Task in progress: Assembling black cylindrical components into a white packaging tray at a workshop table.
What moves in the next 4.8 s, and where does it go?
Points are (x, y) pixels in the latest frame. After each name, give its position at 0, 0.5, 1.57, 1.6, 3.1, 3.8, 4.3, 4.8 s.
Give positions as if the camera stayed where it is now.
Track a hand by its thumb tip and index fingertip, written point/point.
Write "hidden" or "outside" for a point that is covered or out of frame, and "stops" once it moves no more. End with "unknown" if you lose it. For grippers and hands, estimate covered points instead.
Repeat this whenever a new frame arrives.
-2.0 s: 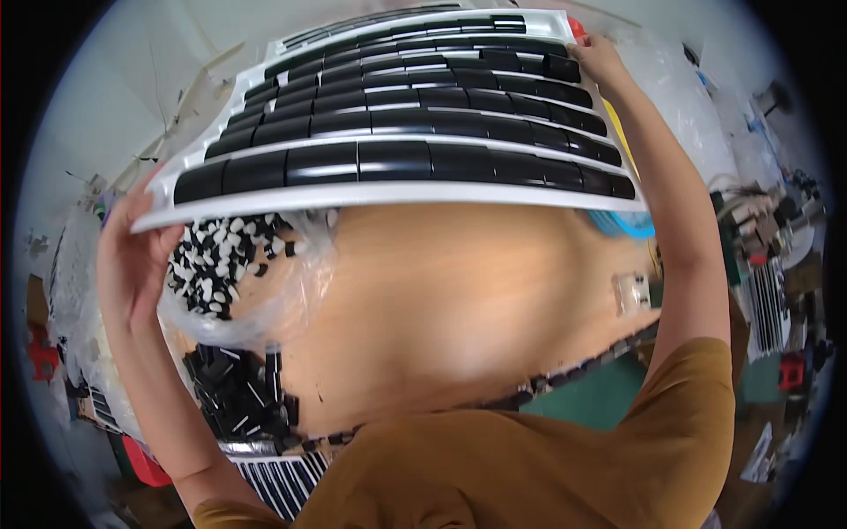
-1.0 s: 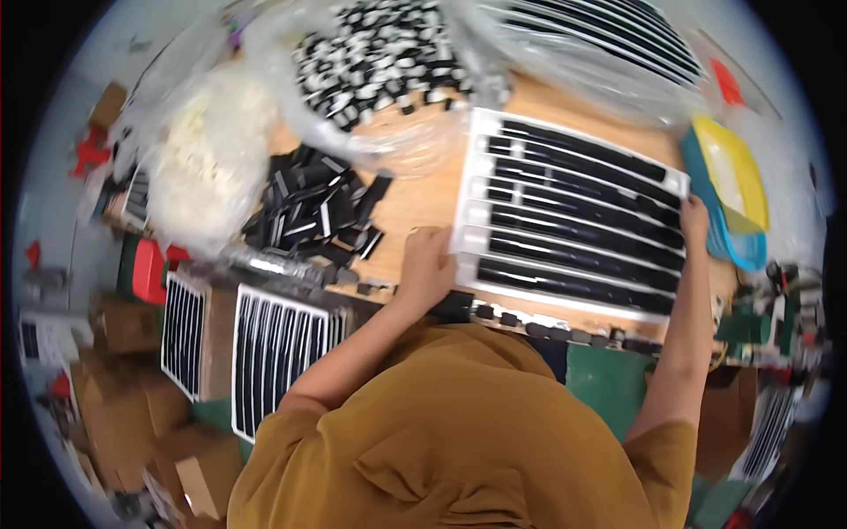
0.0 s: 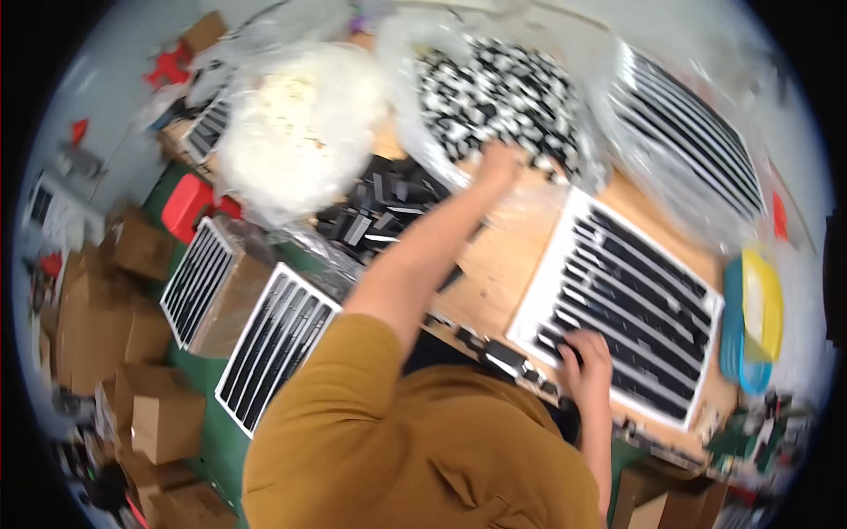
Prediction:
glossy black cap: (551, 340) (563, 345) hidden hidden (586, 329) (573, 351) (561, 349) (562, 343)
white-tipped applicator with black base: hidden (558, 245) (523, 284) (523, 283) (551, 319) (552, 341) (541, 339) (543, 333)
left hand: (511, 161)/(512, 158) (560, 247)/(554, 242) (532, 299)/(537, 288) (524, 292)/(529, 281) (539, 326)/(549, 308) (545, 348)/(560, 335) (538, 344)/(550, 333) (537, 340)/(550, 325)
right hand: (568, 349)/(572, 340) (584, 357)/(590, 342) (583, 343)/(586, 332) (584, 335)/(586, 327) (595, 335)/(597, 323) (575, 362)/(581, 340) (564, 358)/(568, 340) (565, 351)/(564, 334)

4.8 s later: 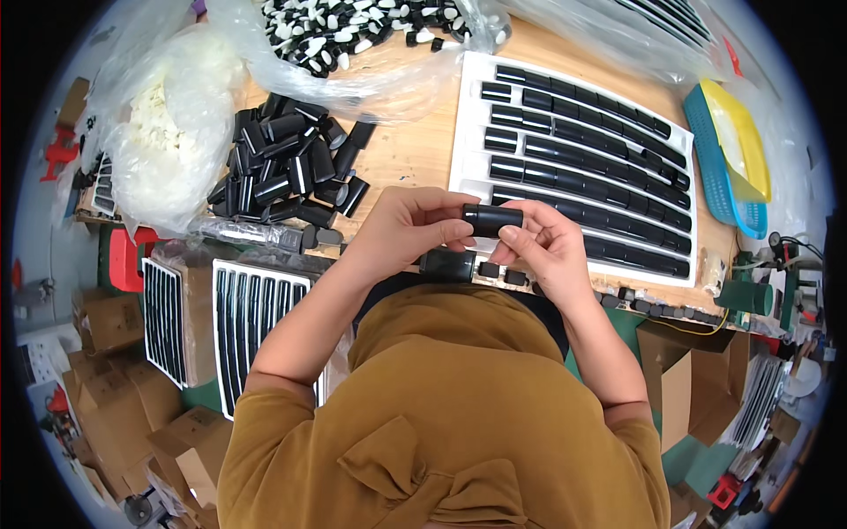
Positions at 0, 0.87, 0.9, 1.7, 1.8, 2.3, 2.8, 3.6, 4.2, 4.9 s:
glossy black cap: (499, 221) hidden hidden (249, 139) (247, 132) hidden hidden hidden hidden hidden
glossy black cap: (508, 196) (508, 196) (508, 196) (508, 196) (508, 196) (508, 196) (511, 198) (524, 180) (504, 198) (504, 213)
white-tipped applicator with black base: hidden hidden hidden hidden hidden hidden (426, 109) (490, 213) (491, 227) (498, 245)
left hand: (464, 229)/(475, 205) (424, 151)/(424, 125) (425, 152)/(425, 127) (250, 137)/(238, 129) (249, 123)/(237, 117) (320, 67)/(309, 65) (414, 103)/(419, 98) (483, 227)/(491, 189) (486, 232)/(493, 180) (489, 258)/(492, 183)
right hand: (506, 230)/(499, 209) (405, 225)/(397, 212) (406, 225)/(398, 212) (542, 210)/(551, 196) (551, 227)/(560, 214) (568, 237)/(577, 223) (520, 209)/(522, 184) (531, 183)/(535, 155) (501, 227)/(510, 172) (498, 269)/(507, 178)

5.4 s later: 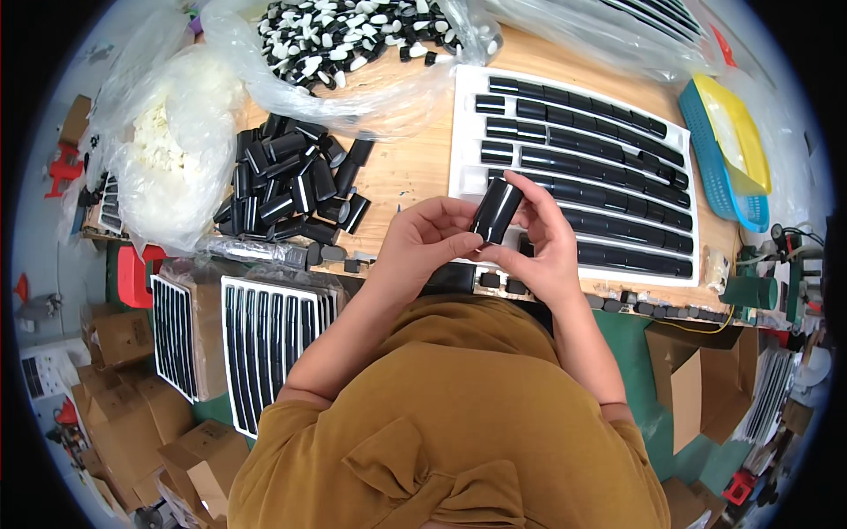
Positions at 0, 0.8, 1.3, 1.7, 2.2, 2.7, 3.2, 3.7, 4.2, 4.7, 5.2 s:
glossy black cap: (498, 208) (492, 223) (486, 245) (479, 259) (282, 139) hidden hidden hidden hidden hidden hidden
glossy black cap: (502, 179) (502, 179) (502, 179) (502, 179) (501, 178) (525, 164) (544, 179) (515, 212) (506, 235) (499, 245) (439, 197)
white-tipped applicator with black base: (482, 237) (457, 221) (454, 241) (450, 257) (263, 144) hidden hidden hidden hidden hidden hidden
white-tipped applicator with black base: hidden hidden hidden hidden hidden hidden (419, 119) (463, 213) (473, 230) (469, 243) (415, 199)
left hand: (474, 239)/(477, 203) (450, 232)/(452, 207) (452, 255)/(460, 231) (451, 268)/(463, 246) (275, 145)/(268, 137) (326, 80)/(320, 81) (420, 123)/(421, 117) (462, 234)/(473, 201) (466, 245)/(470, 212) (469, 258)/(479, 230) (404, 209)/(407, 185)
right hand: (486, 254)/(506, 179) (502, 239)/(499, 210) (500, 257)/(491, 237) (491, 267)/(482, 251) (504, 190)/(502, 171) (522, 175)/(530, 159) (554, 191)/(552, 173) (523, 223)/(521, 201) (514, 249)/(514, 224) (509, 259)/(505, 237) (476, 213)/(477, 192)

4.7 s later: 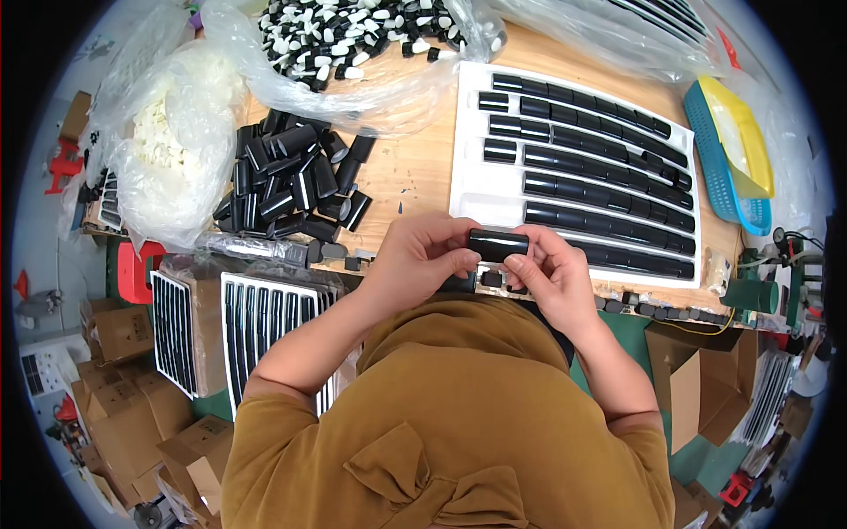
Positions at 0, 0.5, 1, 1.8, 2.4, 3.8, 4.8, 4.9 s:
glossy black cap: (503, 245) (442, 195) hidden hidden hidden hidden hidden hidden
glossy black cap: (499, 151) (499, 151) (497, 151) (500, 150) (525, 178) (502, 225) hidden hidden
white-tipped applicator with black base: (472, 242) (418, 197) hidden hidden hidden hidden hidden hidden
white-tipped applicator with black base: hidden hidden hidden (369, 57) (457, 174) (471, 222) hidden hidden
left hand: (472, 257)/(483, 230) (407, 207)/(410, 183) (257, 117)/(251, 107) (379, 67)/(365, 59) (443, 187)/(448, 163) (465, 232)/(480, 211) (270, 95)/(270, 91) (307, 80)/(309, 77)
right hand: (512, 259)/(508, 237) (480, 212)/(481, 191) (503, 159)/(502, 139) (501, 160)/(507, 142) (523, 192)/(529, 168) (497, 237)/(495, 227) (510, 139)/(510, 122) (509, 138)/(509, 122)

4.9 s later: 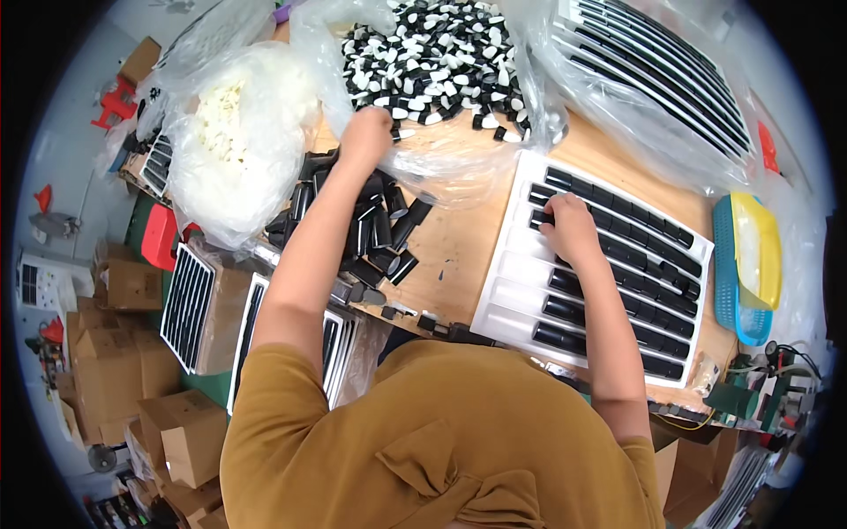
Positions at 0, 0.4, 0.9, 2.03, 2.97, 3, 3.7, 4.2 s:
glossy black cap: (543, 221) (541, 217) (574, 220) (553, 261) (307, 168) (308, 167) hidden hidden
white-tipped applicator with black base: hidden hidden (508, 227) (526, 254) (291, 170) (291, 169) hidden hidden
white-tipped applicator with black base: hidden hidden hidden hidden hidden hidden (482, 118) (490, 208)
left hand: (379, 125)/(380, 123) (403, 136)/(397, 131) (508, 241)/(520, 217) (525, 268)/(534, 248) (295, 165)/(285, 164) (297, 164)/(287, 162) (473, 127)/(480, 125) (490, 217)/(497, 198)
right hand: (547, 227)/(550, 212) (538, 224)/(548, 211) (573, 223)/(578, 203) (554, 271)/(556, 256) (543, 206)/(543, 189) (543, 207)/(544, 190) (544, 204)/(543, 187) (552, 202)/(560, 188)

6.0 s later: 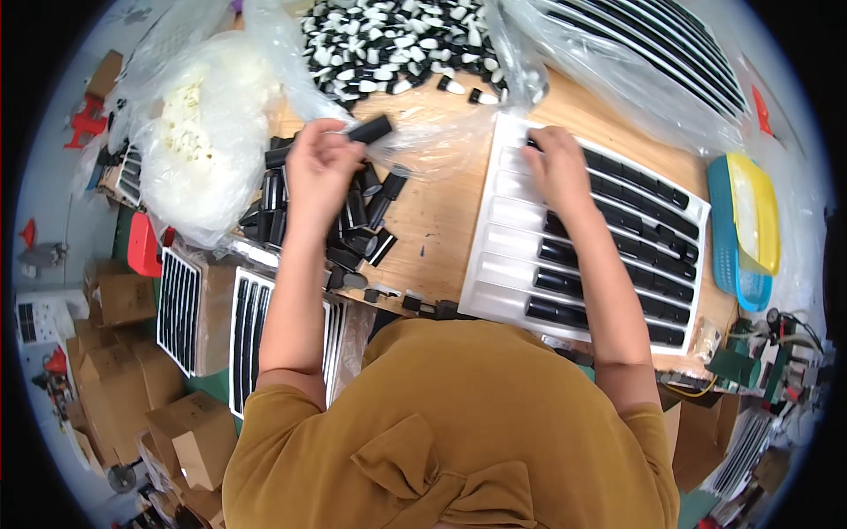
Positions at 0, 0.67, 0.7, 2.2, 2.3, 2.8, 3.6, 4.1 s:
glossy black cap: (535, 140) (535, 139) (535, 140) (534, 219) (532, 221) (480, 197) hidden hidden
glossy black cap: (563, 149) (563, 149) (563, 149) (563, 149) (563, 149) (563, 149) (560, 149) (596, 174)
white-tipped applicator with black base: (450, 85) (450, 85) (450, 85) (504, 214) (502, 216) (455, 194) hidden hidden
white-tipped applicator with black base: (482, 98) (482, 98) (482, 98) (482, 98) (482, 98) (482, 98) (482, 98) (449, 85)
left hand: (359, 158)/(353, 139) (382, 98)/(386, 89) (407, 98)/(415, 89) (502, 231)/(510, 203) (502, 234)/(513, 205) (446, 201)/(451, 175) (401, 96)/(407, 87) (435, 97)/(441, 89)
right hand: (523, 160)/(527, 142) (540, 146)/(547, 131) (540, 146)/(546, 131) (537, 227)/(535, 208) (534, 231)/(530, 213) (498, 204)/(498, 192) (564, 155)/(568, 139) (594, 180)/(594, 168)

